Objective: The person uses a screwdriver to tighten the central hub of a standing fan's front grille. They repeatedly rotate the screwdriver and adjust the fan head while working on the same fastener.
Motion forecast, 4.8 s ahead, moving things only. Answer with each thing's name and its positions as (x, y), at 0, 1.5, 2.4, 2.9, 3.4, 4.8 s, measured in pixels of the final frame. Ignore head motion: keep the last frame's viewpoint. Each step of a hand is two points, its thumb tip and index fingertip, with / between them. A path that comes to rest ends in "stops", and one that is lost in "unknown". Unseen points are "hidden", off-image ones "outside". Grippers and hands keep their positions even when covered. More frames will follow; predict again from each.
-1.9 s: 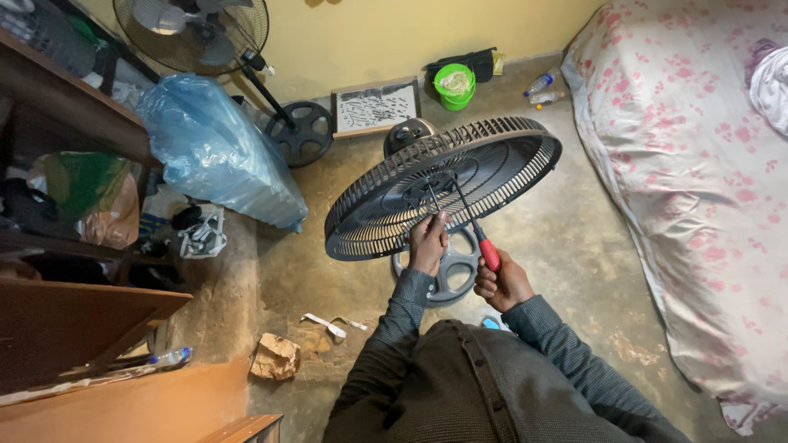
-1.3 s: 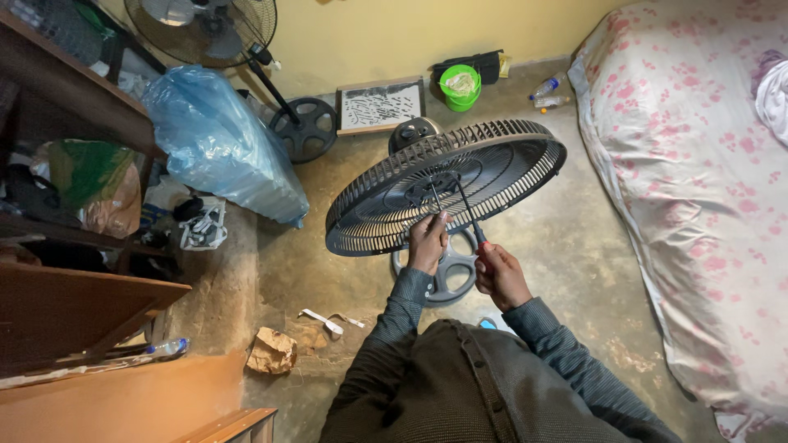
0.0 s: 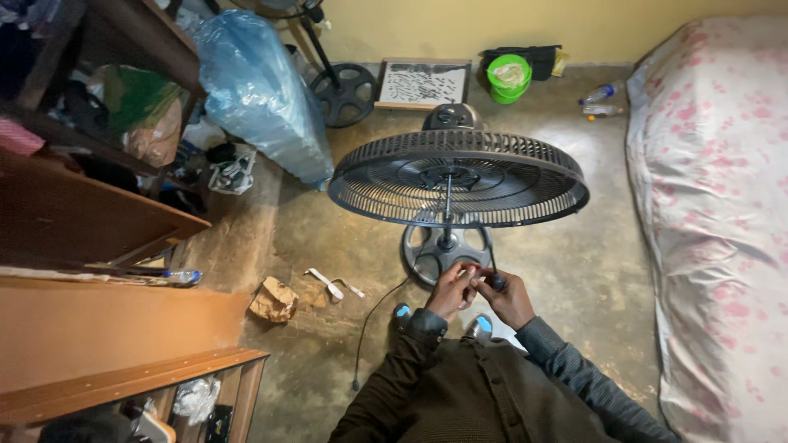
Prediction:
red and black screwdriver: (495, 273) (471, 249) (467, 246) (469, 247) (467, 250) (456, 253)
left hand: (471, 269)/(478, 270) (423, 198)/(423, 193) (403, 194)/(403, 187) (411, 192)/(410, 187) (415, 182)/(413, 180) (426, 176)/(422, 181)
right hand: (475, 281)/(475, 276) (445, 256)/(443, 260) (442, 260)/(442, 265) (445, 260)/(443, 264) (443, 265)/(443, 269) (438, 271)/(438, 276)

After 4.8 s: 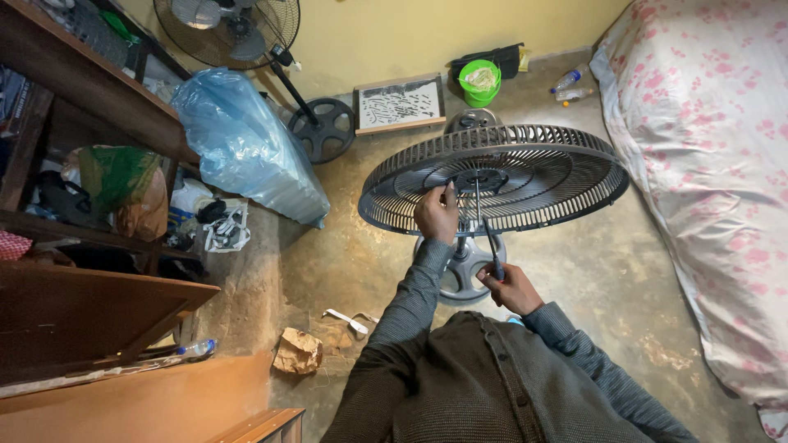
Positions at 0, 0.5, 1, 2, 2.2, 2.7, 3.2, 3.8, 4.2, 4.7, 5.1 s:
red and black screwdriver: (495, 253) (497, 254) (496, 251) (499, 256) (501, 255) (505, 253) (517, 249) (513, 248) (512, 248) (495, 244) (492, 234)
black standing fan with open grille: (485, 181) (476, 179) (465, 182) (466, 181) (469, 180) (479, 180) (472, 183) (465, 183) (465, 182) (473, 180) (475, 180)
left hand: (451, 185)/(447, 191) (445, 184)/(447, 186) (435, 184)/(437, 187) (433, 184)/(426, 183) (436, 192)/(437, 185) (457, 194)/(456, 192) (463, 203)/(460, 195) (457, 197)/(455, 195) (456, 194)/(454, 190) (463, 191)/(451, 192) (465, 192)/(452, 193)
right hand: (482, 275)/(481, 279) (484, 276)/(484, 279) (485, 275)/(488, 281) (491, 279)/(493, 284) (492, 278)/(494, 284) (495, 274)/(495, 280) (504, 270)/(506, 275) (502, 269)/(505, 277) (502, 269)/(502, 274) (493, 258)/(497, 268) (490, 245)/(494, 256)

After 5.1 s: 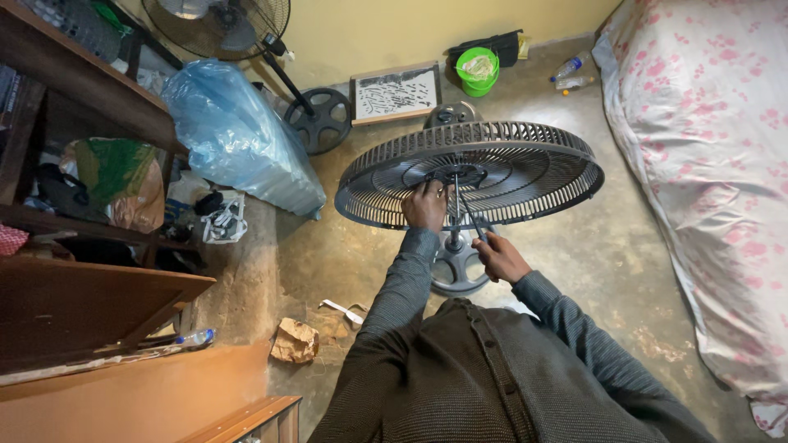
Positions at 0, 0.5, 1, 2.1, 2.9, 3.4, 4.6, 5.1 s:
red and black screwdriver: (478, 229) (479, 222) (478, 220) (477, 218) (471, 219) (471, 223) (470, 233) (460, 233)
left hand: (451, 187)/(439, 188) (453, 184)/(443, 187) (454, 183)/(441, 184) (452, 182)/(441, 182) (451, 181)/(439, 183) (453, 183)/(442, 184) (474, 227)/(477, 234) (470, 219)/(462, 230)
right hand: (476, 240)/(479, 251) (477, 235)/(477, 245) (477, 234)/(476, 245) (475, 232)/(478, 245) (470, 235)/(466, 248) (470, 234)/(464, 247) (481, 228)/(465, 250) (459, 255)/(458, 254)

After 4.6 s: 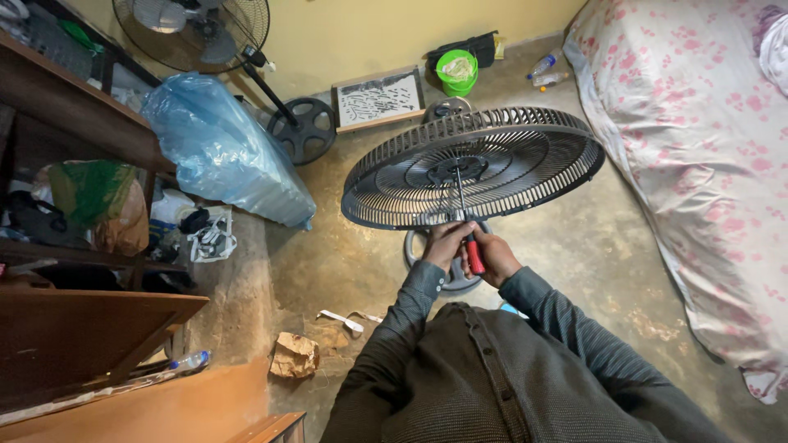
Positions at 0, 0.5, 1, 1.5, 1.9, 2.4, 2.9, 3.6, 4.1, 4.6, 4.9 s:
red and black screwdriver: (468, 231) (457, 232) (460, 226) (460, 228) (455, 228) (456, 222) (457, 223) (454, 226) (458, 226) (459, 225) (464, 232)
left hand: (471, 225)/(475, 232) (467, 218)/(459, 229) (467, 225)/(463, 229) (469, 228)/(467, 235) (468, 220)/(454, 237) (464, 230)/(452, 237) (464, 231)/(461, 236) (463, 231)/(456, 236) (461, 235)/(461, 236) (471, 232)/(457, 243) (433, 233)/(435, 235)
right hand: (478, 226)/(464, 249) (458, 255)/(458, 254) (462, 252)/(459, 247) (474, 242)/(459, 244) (464, 255)/(462, 253) (466, 247)/(459, 245) (474, 245)/(458, 247) (466, 247)/(454, 251) (474, 244)/(455, 247) (466, 259)/(462, 256) (470, 261)/(462, 259)

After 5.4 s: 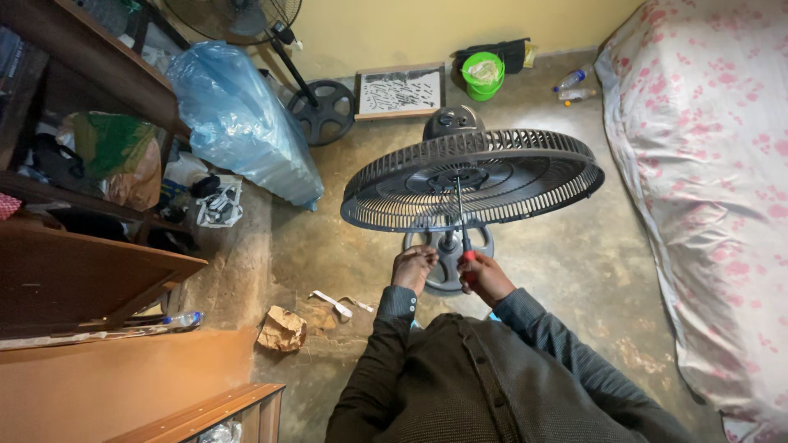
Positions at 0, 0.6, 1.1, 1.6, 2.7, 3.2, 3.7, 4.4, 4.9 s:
red and black screwdriver: (465, 239) (498, 259) (462, 262) (459, 263) (464, 240) (465, 243) stops
left hand: (427, 259)/(429, 247) (438, 251)/(442, 242) (451, 242)/(471, 252) (443, 244)/(462, 251) (428, 215)/(429, 210) (429, 196)/(428, 193) (426, 199)/(428, 196) (426, 196)/(425, 190) (424, 200)/(427, 188)
right hand: (465, 265)/(461, 262) (479, 274)/(475, 263) (460, 276)/(464, 267) (460, 278)/(463, 268) (460, 256)/(464, 250) (460, 260)/(463, 256) stops

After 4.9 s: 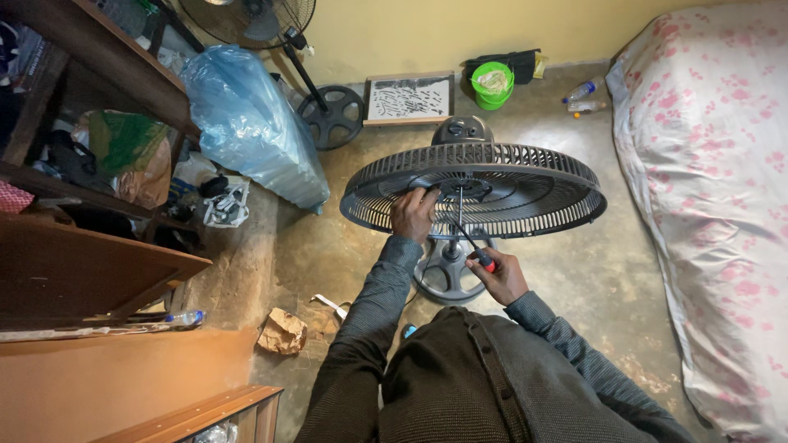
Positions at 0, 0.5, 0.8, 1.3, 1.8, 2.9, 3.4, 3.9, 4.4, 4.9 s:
red and black screwdriver: (475, 247) (466, 236) (458, 217) (461, 215) (459, 217) (464, 243) (469, 237) (475, 240) (475, 236) (471, 232)
black standing fan with open grille: (468, 191) (472, 187) (475, 185) (477, 183) (476, 185) (483, 183) stops
left hand: (432, 201)/(436, 190) (441, 188)/(434, 185) (444, 184)/(434, 183) (444, 182)/(433, 183) (442, 188)/(449, 203) (446, 186)/(434, 188) (451, 184)/(434, 189) (452, 183)/(443, 184) (439, 189)/(444, 179) (446, 190)/(446, 181)
right hand: (469, 265)/(471, 261) (465, 249)/(474, 247) (459, 229)/(472, 226) (465, 230)/(476, 230) (465, 232)/(477, 232) (460, 255)/(477, 267) (461, 246)/(473, 255) (466, 253)/(476, 265) (467, 250)/(476, 261) (465, 243)/(479, 256)

